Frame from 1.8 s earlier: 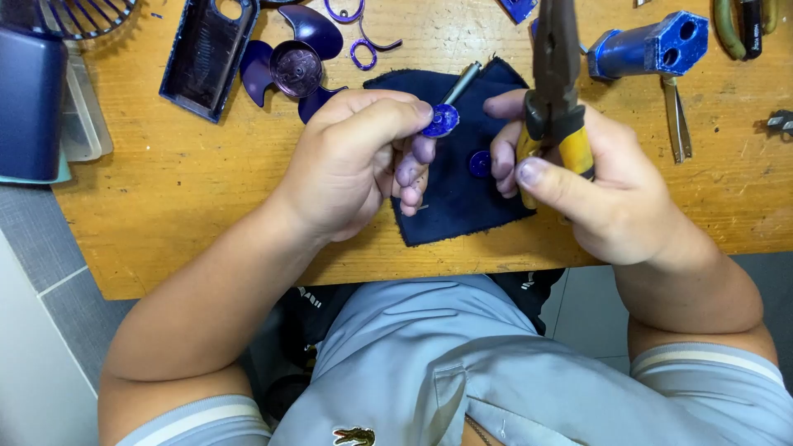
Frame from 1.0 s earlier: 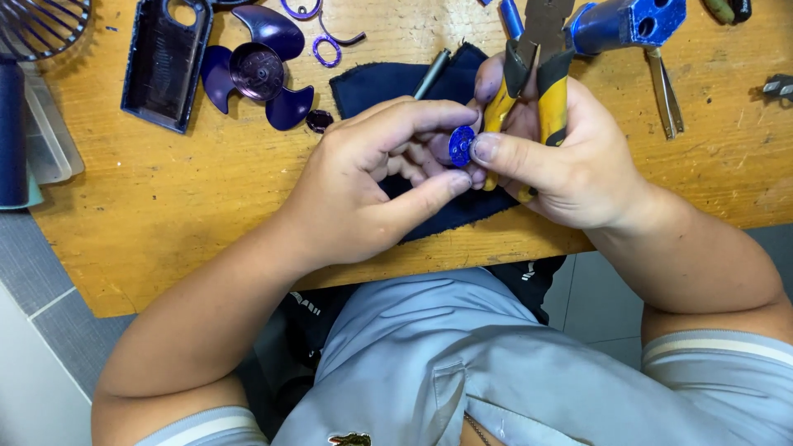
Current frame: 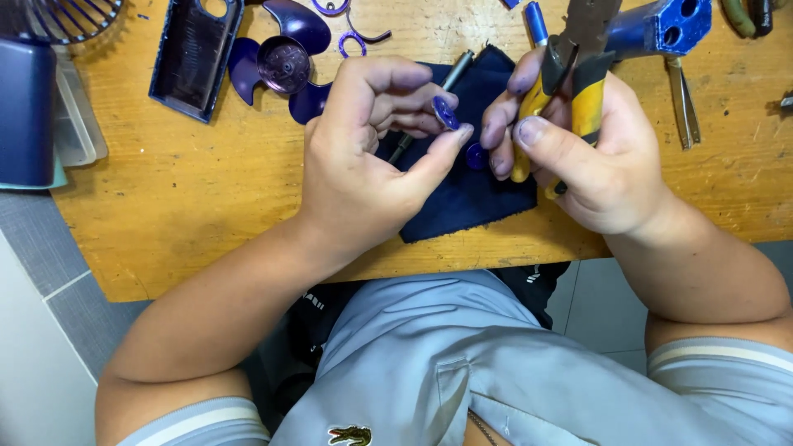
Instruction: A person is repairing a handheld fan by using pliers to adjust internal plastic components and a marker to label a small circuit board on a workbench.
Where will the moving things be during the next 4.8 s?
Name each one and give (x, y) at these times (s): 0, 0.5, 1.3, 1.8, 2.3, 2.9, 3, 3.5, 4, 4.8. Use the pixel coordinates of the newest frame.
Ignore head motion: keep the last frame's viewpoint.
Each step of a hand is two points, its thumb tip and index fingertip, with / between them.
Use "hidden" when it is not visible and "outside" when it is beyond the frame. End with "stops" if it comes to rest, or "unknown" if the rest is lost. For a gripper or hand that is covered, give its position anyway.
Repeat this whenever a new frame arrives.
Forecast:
yellow-handled long-nose pliers: (579, 52) (551, 66) (521, 99) (497, 124) (483, 132) (484, 131) (484, 132) stops
small blue round motor end cap: (445, 113) (447, 115) (431, 95) (427, 98) (425, 96) (424, 94) (425, 94) (430, 94) (435, 95) hidden
left hand: (466, 135)/(423, 84) (457, 128)/(438, 100) (422, 110)/(428, 90) (421, 115)/(429, 97) (427, 114)/(419, 109) (428, 111)/(421, 108) (428, 111)/(423, 106) (433, 116)/(431, 104) (437, 120)/(438, 101) (453, 140)/(450, 146)
right hand: (529, 130)/(517, 90) (518, 131)/(491, 86) (509, 141)/(548, 120) (501, 164)/(506, 159) (490, 170)/(499, 160) (485, 166)/(499, 153) (487, 167)/(500, 156) (490, 162)/(502, 157) (490, 162)/(502, 157) (478, 164)/(486, 108)

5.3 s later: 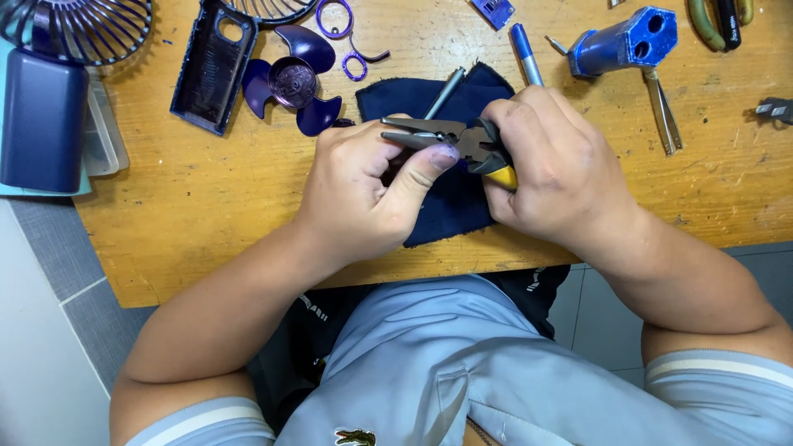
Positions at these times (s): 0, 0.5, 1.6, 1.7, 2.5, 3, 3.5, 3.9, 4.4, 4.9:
yellow-handled long-nose pliers: (478, 146) (474, 146) (494, 150) (493, 152) (503, 139) (502, 144) (493, 153) (493, 152) (490, 154) (486, 153)
left hand: (448, 151)/(443, 156) (443, 147)/(433, 157) (435, 133)/(431, 152) (434, 134)/(427, 157) (428, 112)/(447, 140) (429, 128)/(437, 113) (438, 131)/(437, 129) (442, 130)/(436, 130) (452, 144)/(419, 157) (458, 153)/(436, 163)
right hand: (487, 153)/(492, 117) (497, 150)/(493, 119) (478, 190)/(474, 162) (478, 193)/(475, 168) (489, 192)/(453, 119) (486, 196)/(454, 135) (480, 196)/(472, 103) (476, 190)/(463, 119) (478, 190)/(477, 137) (485, 172)/(489, 134)

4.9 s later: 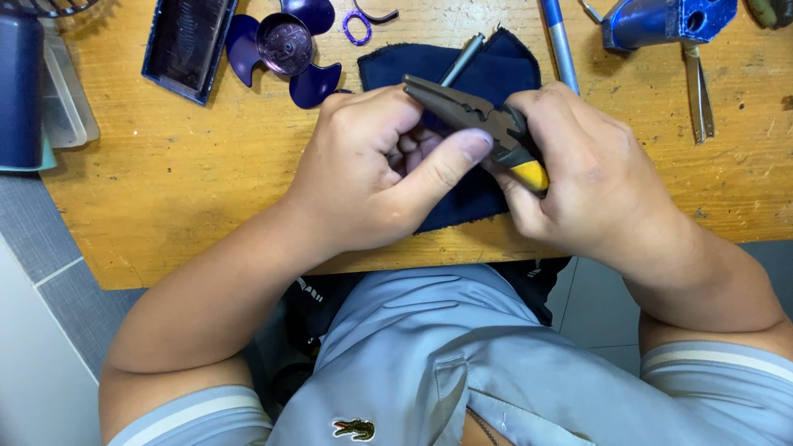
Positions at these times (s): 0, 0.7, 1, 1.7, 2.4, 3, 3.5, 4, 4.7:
yellow-handled long-nose pliers: (504, 136) (497, 128) (484, 109) (464, 85) (467, 87) (523, 116) (518, 114) (520, 99) (600, 52)
small blue round motor end cap: hidden hidden hidden hidden hidden (441, 85) (442, 81) (431, 97) (493, 141)
left hand: (479, 139)/(451, 148) (454, 113)/(455, 134) (437, 91)/(427, 136) (414, 62)/(394, 122) (419, 67)/(396, 122) (448, 95)/(449, 117) (436, 77)/(434, 146) (418, 86)/(449, 133) (486, 154)/(499, 137)
right hand: (501, 158)/(509, 114) (467, 163)/(509, 98) (461, 139)/(500, 87) (450, 113)/(495, 76) (451, 115)/(497, 78) (496, 153)/(486, 86) (527, 154)/(514, 161) (548, 146)/(508, 166) (589, 79)/(632, 112)

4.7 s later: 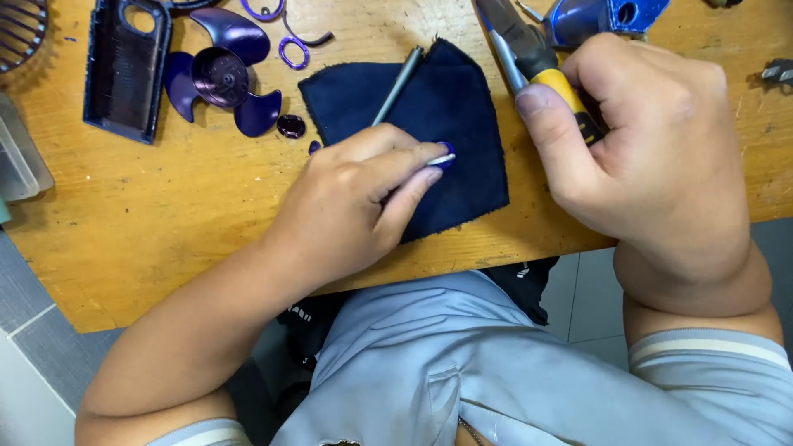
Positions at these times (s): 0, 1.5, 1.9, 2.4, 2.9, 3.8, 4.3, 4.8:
small blue round motor end cap: (440, 159) (431, 179) (452, 161) (479, 139) (468, 148) (448, 162) (444, 154) (451, 161)
purple cylindrical motor housing: (446, 150) hidden (443, 160) (420, 134) (428, 138) (437, 151) (429, 147) (438, 157)
left hand: (434, 172)/(446, 153) (430, 178)/(454, 147) (446, 183)/(446, 130) (400, 158)/(424, 94) (406, 162)/(439, 93) (420, 175)/(453, 110) (426, 171)/(440, 105) (434, 180)/(436, 119)
right hand: (533, 85)/(581, 114) (438, 183)/(446, 167) (499, 100)/(479, 95) (458, 162)/(492, 105) (457, 172)/(483, 113) (437, 195)/(453, 129) (448, 165)/(454, 119) (448, 184)/(457, 135)

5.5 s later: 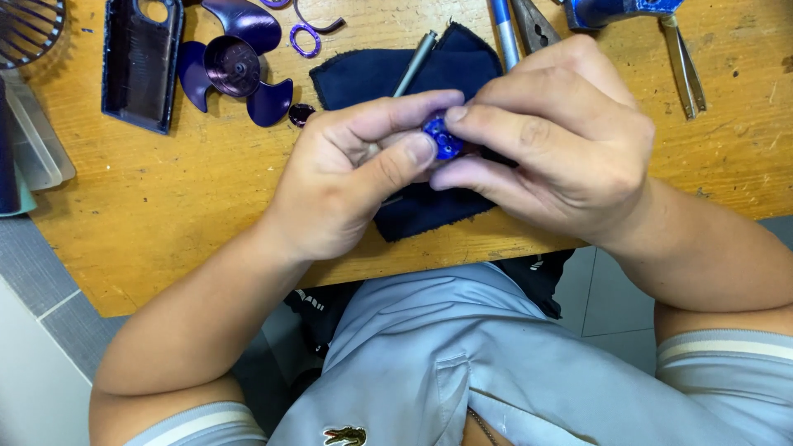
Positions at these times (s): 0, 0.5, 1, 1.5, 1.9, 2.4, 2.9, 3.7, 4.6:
small blue round motor end cap: (442, 139) (418, 122) (444, 157) (453, 178) (457, 195) (452, 175) (443, 102) (490, 88) (464, 126)
purple cylindrical motor housing: (440, 126) (432, 119) (444, 139) (446, 168) (454, 183) (450, 160) (439, 115) (442, 130) (434, 141)
left hand: (428, 151)/(455, 96) (403, 127)/(447, 89) (427, 165)/(449, 104) (444, 192)/(453, 133) (437, 201)/(461, 154) (432, 186)/(445, 131) (424, 142)/(440, 67) (435, 164)/(444, 108) (413, 166)/(442, 118)
right hand: (424, 173)/(451, 115) (442, 164)/(457, 92) (442, 181)/(475, 119) (454, 187)/(468, 159) (464, 196)/(509, 178) (471, 177)/(490, 132) (459, 116)/(463, 75) (507, 88)/(512, 71) (474, 119)/(467, 97)

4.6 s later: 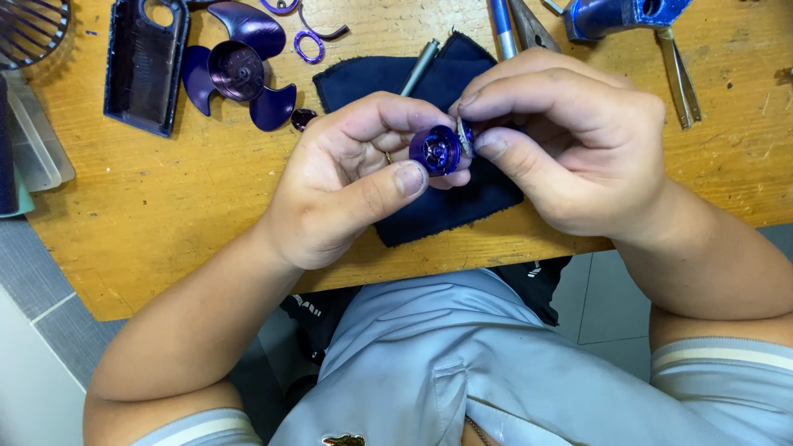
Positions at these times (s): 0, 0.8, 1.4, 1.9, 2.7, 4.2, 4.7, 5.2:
small blue round motor end cap: (466, 136) (479, 130) (462, 159) (457, 169) (445, 146) (447, 166) (449, 167) (439, 150)
purple cylindrical motor housing: (436, 150) (437, 150) (441, 162) (442, 169) (433, 146) (445, 152) (446, 156) (439, 136)
left hand: (416, 174)/(444, 128) (414, 167)/(445, 140) (425, 169)/(453, 167) (427, 170)/(450, 180) (420, 141)/(456, 142) (437, 167)/(454, 113) (437, 174)/(448, 118) (434, 158)/(442, 119)
right hand: (475, 129)/(468, 108) (487, 147)/(485, 114) (464, 190)/(504, 118) (456, 195)/(485, 128) (448, 164)/(450, 151) (461, 163)/(460, 117) (457, 169)/(463, 136) (455, 158)/(456, 121)

